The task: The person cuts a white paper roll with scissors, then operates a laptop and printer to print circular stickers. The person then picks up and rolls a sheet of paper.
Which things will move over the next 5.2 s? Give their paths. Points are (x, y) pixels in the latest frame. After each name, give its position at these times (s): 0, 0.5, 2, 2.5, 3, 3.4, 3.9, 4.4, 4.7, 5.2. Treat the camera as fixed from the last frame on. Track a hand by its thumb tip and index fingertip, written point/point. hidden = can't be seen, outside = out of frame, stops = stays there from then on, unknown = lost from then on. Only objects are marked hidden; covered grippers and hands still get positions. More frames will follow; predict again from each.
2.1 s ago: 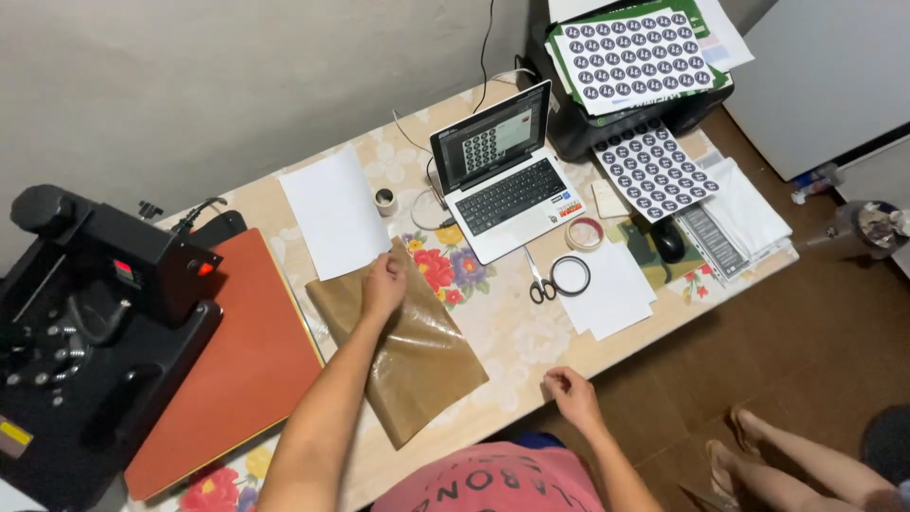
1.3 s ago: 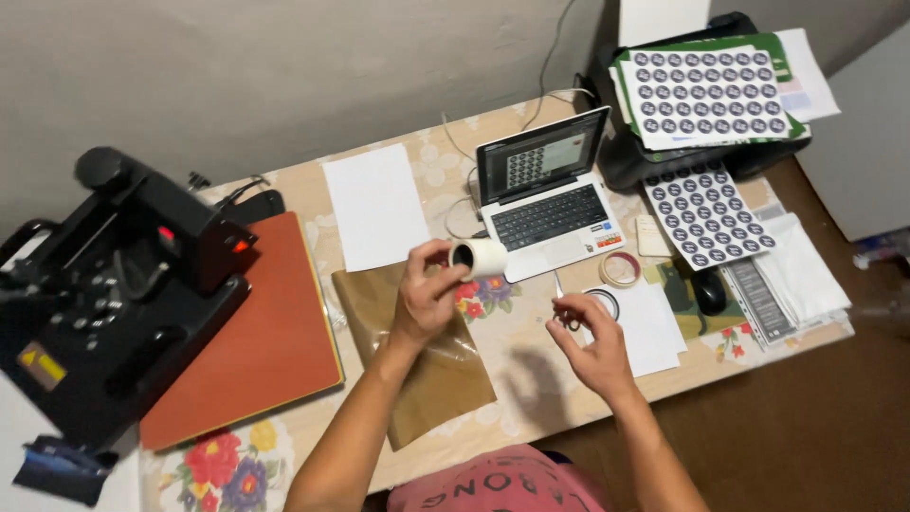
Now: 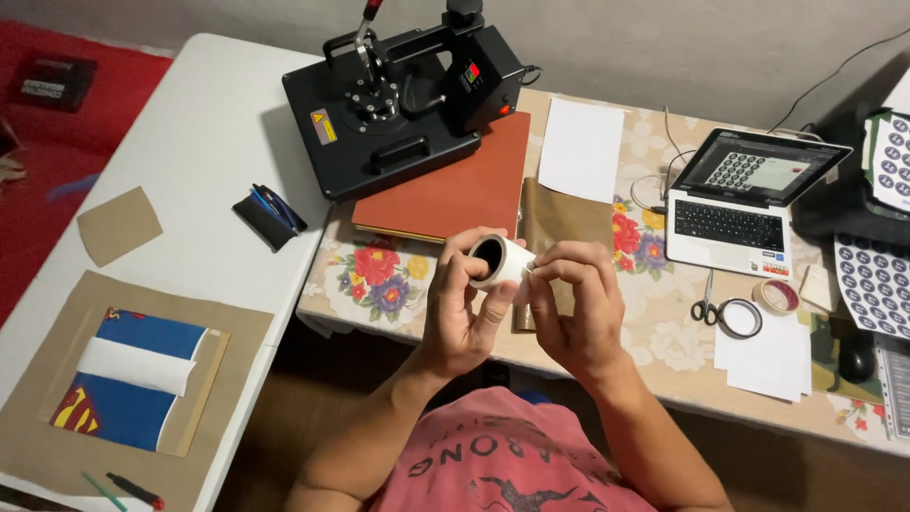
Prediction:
white paper roll: (499, 263) (528, 248) (532, 241) (481, 249) (500, 268) (514, 275) (584, 274) (570, 250) (530, 246) (409, 319)
black-handled scissors: (705, 302) (705, 302) (705, 302) (705, 302) (705, 302) (705, 302) (704, 305) (699, 318) (686, 315) (504, 261)
left hand: (508, 287)/(491, 290) (534, 256)/(522, 266) (544, 208)/(534, 248) (477, 220)/(494, 237) (504, 241)/(515, 256) (520, 251)/(528, 267) (585, 293)/(585, 281) (583, 270)/(567, 267) (536, 263)/(509, 261) (417, 347)/(401, 341)
right hand: (538, 272)/(539, 275) (573, 246)/(575, 249) (569, 242)/(610, 217) (635, 276)/(649, 269) (632, 325)/(642, 318) (631, 323)/(658, 321) (686, 316)/(704, 313) (687, 320)/(703, 327) (685, 318)/(698, 327) (515, 297)/(480, 246)

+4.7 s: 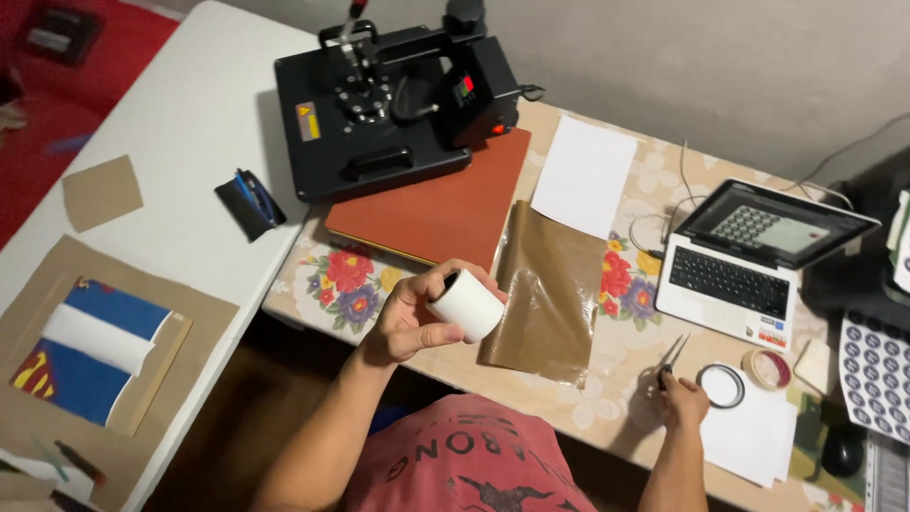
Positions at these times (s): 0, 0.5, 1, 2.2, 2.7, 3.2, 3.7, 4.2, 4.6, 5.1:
white paper roll: (466, 304) (307, 374) (156, 418) outside outside outside outside outside outside outside
black-handled scissors: (667, 366) (431, 317) (196, 373) outside outside outside outside outside outside outside
left hand: (461, 332)/(436, 322) (312, 409)/(301, 395) (154, 450)/(147, 445) outside outside outside outside outside outside outside
right hand: (665, 370)/(677, 381) (441, 359)/(422, 289) (202, 428)/(203, 354) outside/(35, 263) outside outside outside outside outside outside

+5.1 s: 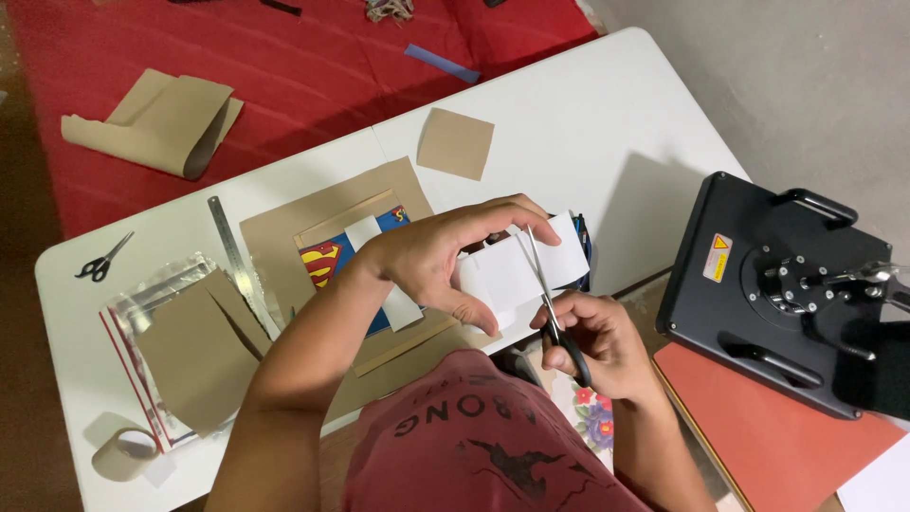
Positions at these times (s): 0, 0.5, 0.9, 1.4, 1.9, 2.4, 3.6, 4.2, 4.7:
white paper roll: (491, 286) (490, 286) (488, 285) (451, 256) (443, 270) (469, 266) (483, 288) (487, 282) (499, 290)
black-handled scissors: (550, 307) (547, 308) (548, 308) (572, 320) (555, 296) (525, 256) (558, 231) (570, 319) (563, 312)
small white paper piece: hidden hidden (560, 257) (489, 221) (469, 234) hidden hidden hidden hidden
left hand: (492, 337)/(552, 244) (484, 338)/(557, 242) (483, 341)/(556, 244) (462, 284)/(486, 206) (467, 282)/(445, 244) (496, 301)/(464, 236) (494, 286)/(507, 260) (499, 289)/(527, 226) (515, 306)/(548, 243)
right hand: (544, 356)/(537, 330) (541, 359)/(538, 331) (538, 362)/(536, 334) (566, 350)/(563, 337) (519, 321)/(533, 291) (484, 286)/(516, 242) (522, 256)/(567, 221) (574, 381)/(548, 350) (571, 377)/(540, 349)

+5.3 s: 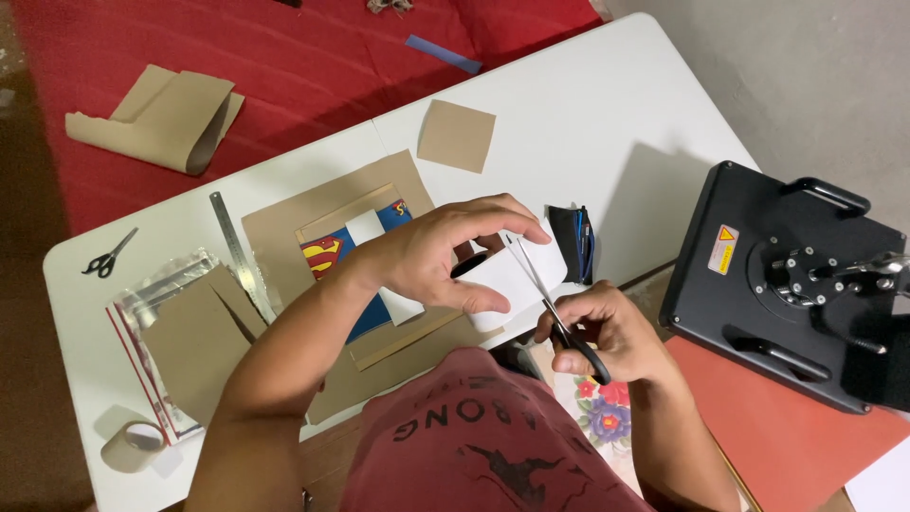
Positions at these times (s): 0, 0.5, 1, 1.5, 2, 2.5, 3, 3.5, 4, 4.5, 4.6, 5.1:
white paper roll: (491, 290) (491, 293) (489, 295) (461, 246) (492, 261) (490, 275) (485, 276) (495, 282) (496, 294) stops
black-handled scissors: (553, 310) (551, 315) (549, 318) (568, 311) (543, 250) (569, 216) (599, 233) (574, 315) (555, 308) (555, 311) stops
small white paper piece: hidden hidden (546, 263) (511, 234) hidden hidden hidden hidden hidden hidden hidden hidden
left hand: (506, 309)/(542, 241) (506, 316)/(542, 248) (506, 319)/(543, 248) (476, 245)/(475, 214) (509, 274)/(493, 223) (492, 286)/(473, 233) (495, 291)/(512, 242) (501, 295)/(532, 235) (501, 318)/(541, 254) (501, 320)/(543, 256) (502, 322)/(544, 258) (496, 327)/(541, 255)
right hand: (552, 373)/(544, 347) (546, 377)/(545, 351) (539, 377)/(541, 351) (554, 338)/(559, 329) (491, 285)/(527, 243) (512, 246)/(545, 222) (554, 270)/(558, 235) (567, 376)/(561, 343) (555, 370)/(544, 342) (546, 367)/(549, 341) stops

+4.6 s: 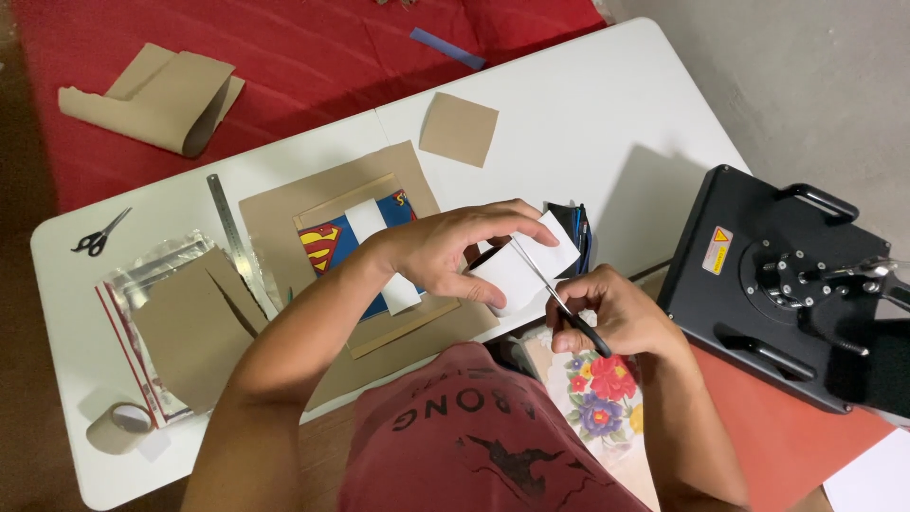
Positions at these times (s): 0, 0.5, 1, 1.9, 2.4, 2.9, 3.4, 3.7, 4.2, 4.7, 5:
white paper roll: (502, 280) (497, 281) (463, 241) (486, 264) (510, 278) (494, 265) (505, 270) stops
black-handled scissors: (559, 300) (559, 306) (580, 306) (529, 253) (580, 202) (585, 265) (559, 292) stops
small white paper piece: hidden (551, 242) (484, 218) (483, 180) stops
left hand: (509, 307)/(551, 245) (501, 312)/(548, 243) (476, 249)/(481, 204) (505, 287)/(498, 235) (509, 289)/(498, 240) (495, 278)/(512, 230) (509, 284)/(537, 234) (510, 288)/(539, 237) (510, 288)/(539, 237) (511, 291)/(540, 240) (509, 298)/(538, 244)
right hand: (549, 353)/(553, 331) (544, 356)/(556, 332) (564, 326)/(571, 326) (496, 288)/(519, 253) (529, 236)/(565, 210) (574, 310)/(570, 266) (561, 350)/(549, 318) (554, 342)/(543, 322) stops

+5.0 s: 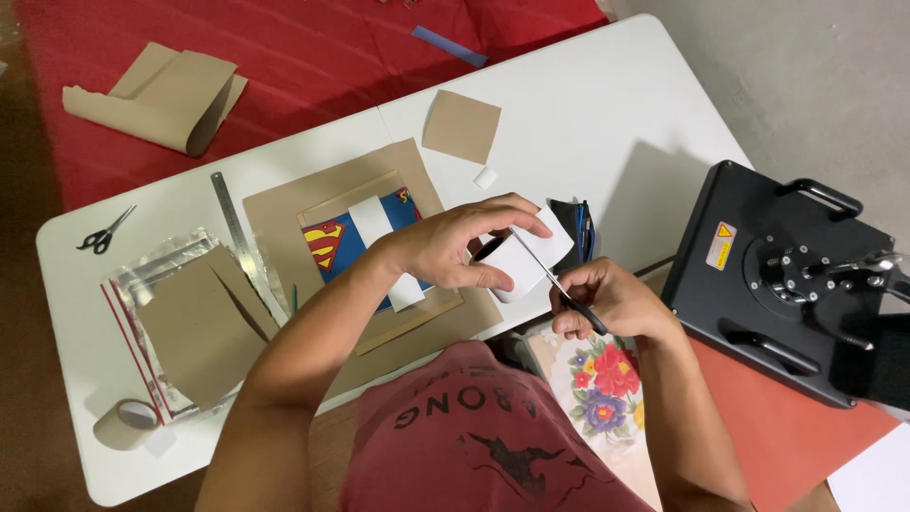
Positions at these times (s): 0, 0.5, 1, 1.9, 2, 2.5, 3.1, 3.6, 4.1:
white paper roll: (508, 267) (479, 249) (467, 261) (610, 329) (619, 327) (613, 328) (613, 328) hidden hidden
black-handled scissors: (559, 287) (583, 298) (572, 351) outside outside outside outside outside outside
small white paper piece: (547, 236) (502, 210) (491, 234) (491, 234) (491, 234) (491, 234) hidden hidden hidden
left hand: (514, 290)/(542, 237) (483, 254)/(495, 208) (479, 256)/(462, 243) (618, 350)/(628, 310) (619, 355)/(623, 315) outside outside outside outside
right hand: (552, 335)/(552, 316) (570, 329)/(574, 323) (557, 366)/(560, 365) (567, 505)/outside (584, 511)/outside outside outside outside outside

